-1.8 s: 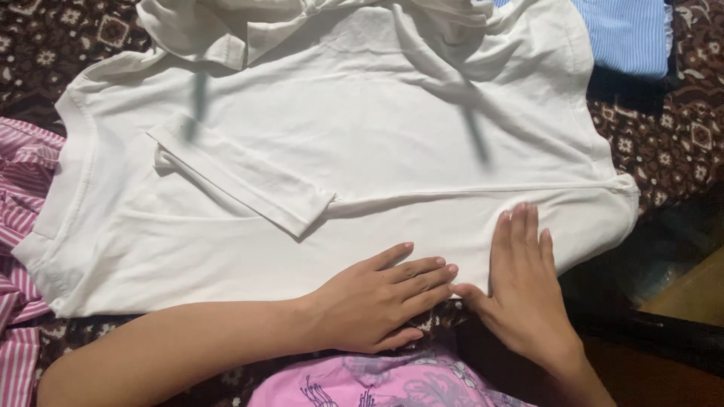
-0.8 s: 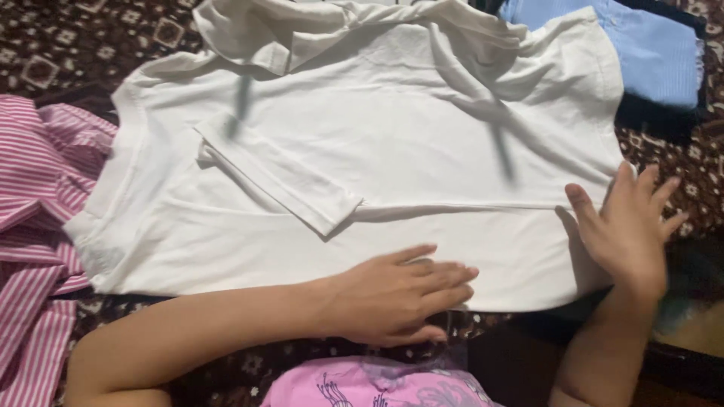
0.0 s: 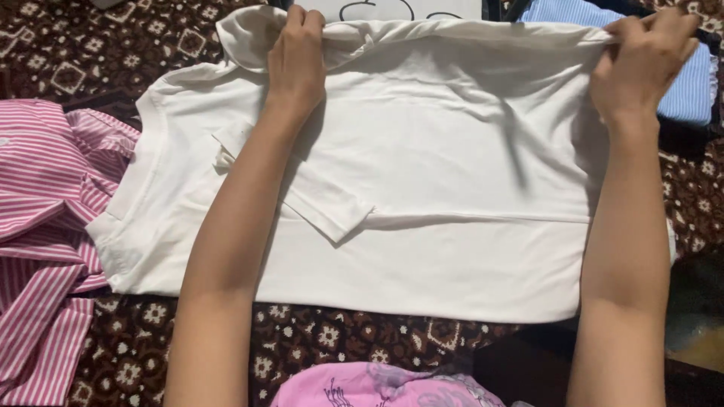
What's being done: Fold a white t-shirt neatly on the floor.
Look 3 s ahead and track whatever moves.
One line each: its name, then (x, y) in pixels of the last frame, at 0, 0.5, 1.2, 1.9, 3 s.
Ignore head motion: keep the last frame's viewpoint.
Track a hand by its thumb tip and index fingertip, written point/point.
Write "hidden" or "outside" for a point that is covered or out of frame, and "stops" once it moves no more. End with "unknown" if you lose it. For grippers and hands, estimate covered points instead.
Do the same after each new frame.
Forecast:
white t-shirt: (382, 181) (383, 183) (385, 183) (382, 195) (391, 208)
left hand: (317, 45)/(317, 13) (303, 29)/(311, 13) (343, 72)/(335, 9) unknown
right hand: (622, 57)/(614, 44) (636, 57)/(644, 52) (606, 70)/(619, 47) (657, 95)/(652, 88) (654, 177)/(646, 170)

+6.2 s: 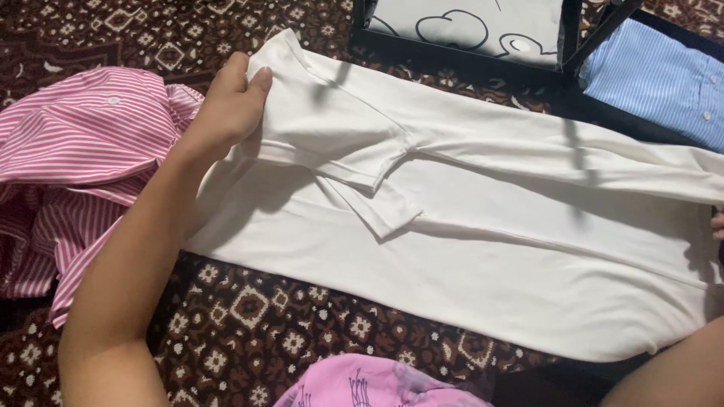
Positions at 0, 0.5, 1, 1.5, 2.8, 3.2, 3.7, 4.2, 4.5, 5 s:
left hand: (270, 68)/(262, 79) (249, 93)/(242, 77) (269, 140)/(277, 125) (270, 129)/(284, 121) (273, 55)/(282, 70) (273, 67)/(274, 60) (275, 79)/(271, 55) (275, 58)/(275, 55) (270, 66)/(244, 32) (281, 76)/(235, 18)

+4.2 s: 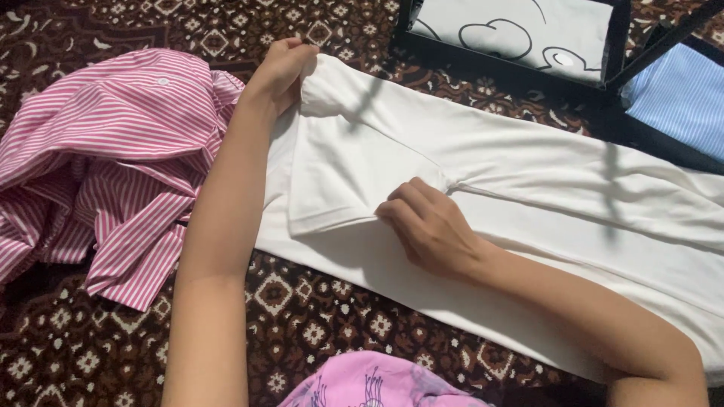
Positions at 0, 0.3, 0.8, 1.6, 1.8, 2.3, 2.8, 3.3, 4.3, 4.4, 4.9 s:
white t-shirt: (466, 213) (468, 210) (464, 211) (471, 217) (470, 219) (470, 220) (463, 221) (464, 219) (463, 225) (458, 224) (450, 226)
left hand: (319, 51)/(320, 48) (312, 58)/(290, 23) (323, 69)/(284, 8) (341, 140)/(341, 112) (321, 234)/(338, 198) (310, 228)/(319, 212) (284, 168)/(287, 159) (307, 115)/(295, 109) (518, 206)/(530, 202) (520, 201)/(532, 197) (522, 200)/(536, 198)
right hand: (388, 218)/(385, 212) (391, 239)/(384, 223) (369, 247)/(369, 227) (420, 257)/(393, 212) (438, 253)/(421, 216) (447, 227)/(437, 214) (453, 195)/(446, 182) (453, 168)/(467, 149) outside outside outside

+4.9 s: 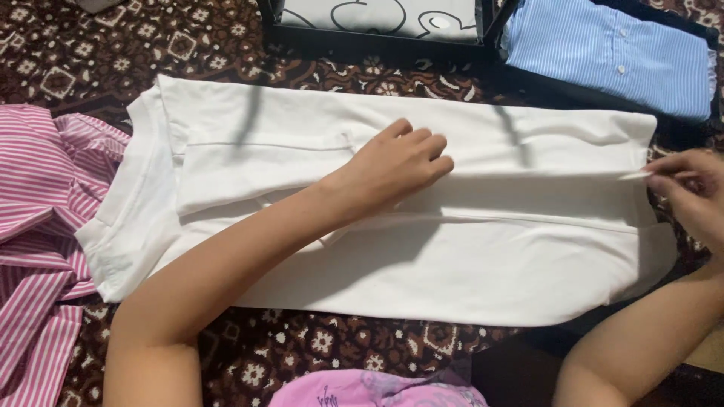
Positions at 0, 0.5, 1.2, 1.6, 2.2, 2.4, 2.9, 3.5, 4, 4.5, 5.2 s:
left hand: (421, 166)/(432, 161) (411, 120)/(395, 103) (409, 86)/(400, 81) (459, 157)/(471, 133) (484, 138)/(484, 135) (496, 136)/(488, 131) (480, 119)/(466, 94) (490, 98)/(494, 77) (515, 180)/(529, 168) (513, 185)/(507, 177) (517, 227)/(539, 186)
right hand: (659, 172)/(656, 168) (625, 131)/(650, 145) (669, 114)/(690, 102) (654, 150)/(664, 165) (685, 143)/(699, 146) (691, 155)/(710, 154) (623, 147)/(659, 147) (664, 138)/(685, 140) (672, 140)/(687, 151) (684, 147)/(693, 157) (643, 120)/(662, 130)

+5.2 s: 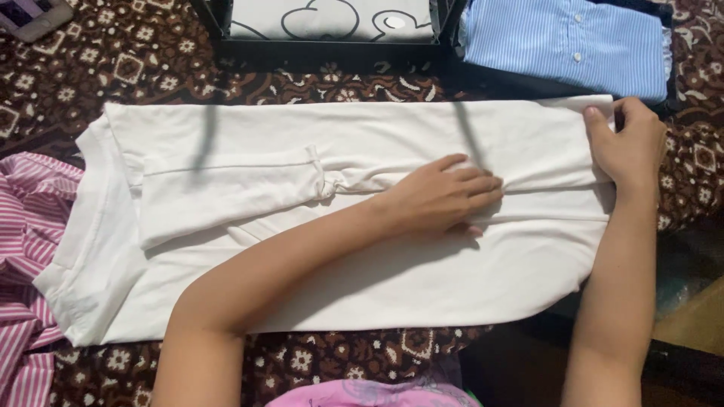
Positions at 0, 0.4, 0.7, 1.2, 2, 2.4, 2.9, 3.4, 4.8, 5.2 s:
white t-shirt: (342, 215) (341, 211) (347, 211) (339, 215) (335, 210) (335, 210) (335, 210) (328, 213) (330, 203) (322, 214)
left hand: (478, 233)/(495, 190) (485, 249)/(500, 202) (456, 233)/(475, 212) (357, 190)/(362, 178) (308, 163)/(285, 107) (296, 167)/(278, 104) (247, 148)/(242, 110) (72, 129)/(73, 100) (109, 133)/(73, 90) (202, 236)/(199, 198)
right hand: (591, 109)/(610, 116) (599, 106)/(621, 110) (605, 113)/(628, 113) (573, 183)/(582, 175) (392, 166)/(404, 96) (415, 161)/(421, 107) (487, 144)/(520, 112) (251, 173)/(231, 116) (252, 156)/(241, 124) (294, 206)/(282, 174)

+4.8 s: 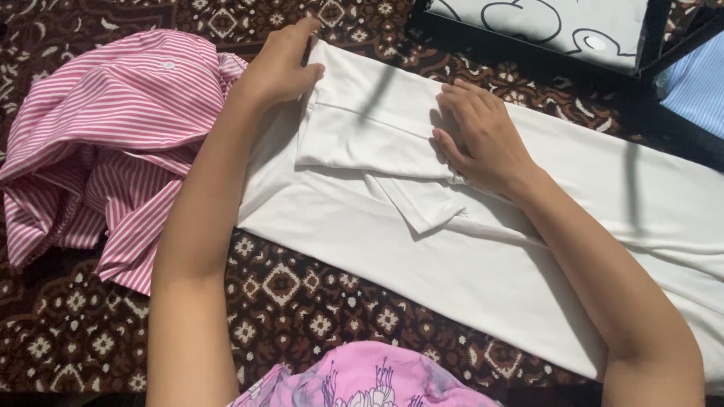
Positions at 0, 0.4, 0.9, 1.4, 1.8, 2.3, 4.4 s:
white t-shirt: (473, 206) (476, 213) (477, 216) (480, 217) (479, 217) (479, 217) (485, 188)
left hand: (322, 70)/(314, 25) (368, 185)/(378, 152) (329, 170)/(336, 164) (309, 160)/(315, 147) (290, 144)/(303, 133) (291, 166)/(301, 155) (502, 257)/(525, 235)
right hand: (436, 134)/(439, 102) (453, 194)/(455, 161) (464, 195)/(475, 187) (467, 206)/(478, 191) (475, 202)/(474, 187) (469, 209)/(470, 182) (628, 41)/(617, 47)

